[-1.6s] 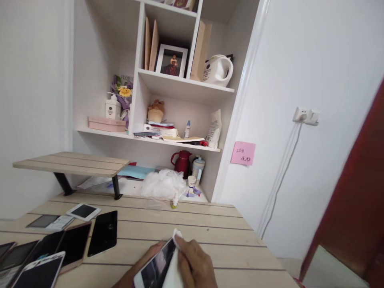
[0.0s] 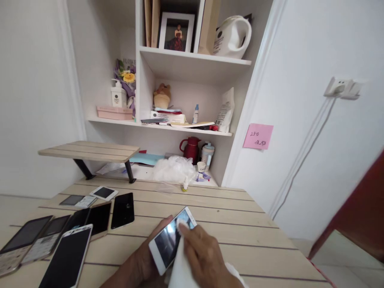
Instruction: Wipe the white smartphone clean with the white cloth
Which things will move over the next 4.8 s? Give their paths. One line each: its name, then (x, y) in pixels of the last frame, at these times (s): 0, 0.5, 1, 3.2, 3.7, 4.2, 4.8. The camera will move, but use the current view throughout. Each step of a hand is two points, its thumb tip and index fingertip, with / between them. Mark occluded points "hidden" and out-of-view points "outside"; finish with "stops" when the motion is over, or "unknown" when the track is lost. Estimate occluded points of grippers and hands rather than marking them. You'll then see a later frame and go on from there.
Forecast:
white smartphone: (172, 240) (170, 240) (166, 234) (177, 236) (175, 239) (175, 238) (172, 241)
white cloth: (182, 268) (188, 260) (187, 254) (218, 271) (222, 272) (224, 273) (186, 263)
left hand: (176, 218)/(189, 235) (175, 219)/(186, 229) (170, 213)/(183, 221) (175, 221)/(174, 244) (175, 220)/(177, 245) (175, 220)/(175, 243) (176, 220)/(189, 233)
right hand: (191, 242)/(181, 224) (196, 233)/(187, 217) (197, 233)/(187, 220) (164, 273)/(157, 267) (172, 265)/(161, 258) (171, 267)/(160, 260) (195, 235)/(185, 218)

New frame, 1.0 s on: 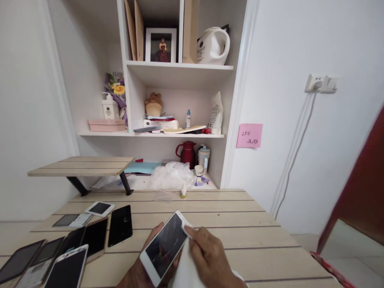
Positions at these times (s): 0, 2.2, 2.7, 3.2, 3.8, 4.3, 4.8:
white smartphone: (165, 248) (176, 249) (174, 253) (174, 251) (171, 255) (168, 251) (167, 247)
white cloth: (187, 268) (220, 283) (223, 283) (226, 285) (186, 278) (183, 281) (189, 279)
left hand: (168, 225)/(182, 232) (173, 233)/(173, 258) (174, 231)/(176, 259) (173, 232)/(174, 257) (175, 231)/(188, 244) (171, 228)/(184, 240) (169, 226)/(180, 236)
right hand: (196, 243)/(185, 231) outside/(157, 286) (172, 282)/(160, 275) (171, 284)/(159, 277) (195, 245)/(183, 229) (191, 248)/(179, 233) (191, 241)/(182, 232)

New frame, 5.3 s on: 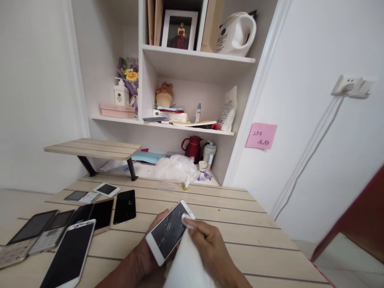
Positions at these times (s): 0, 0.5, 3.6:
white smartphone: (170, 232) (170, 230) (181, 228)
white cloth: (187, 264) (183, 267) (176, 246)
left hand: (171, 213)/(182, 224) (171, 211)/(181, 226) (179, 220)/(183, 225)
right hand: (189, 228)/(182, 224) (182, 240)/(175, 238) (185, 240)/(176, 226)

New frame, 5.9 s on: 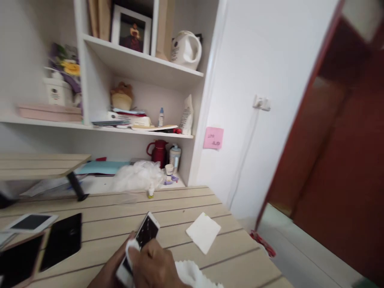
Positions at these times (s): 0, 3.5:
white cloth: (189, 274) (158, 257)
right hand: (136, 258)/(134, 258) (163, 225)/(159, 234)

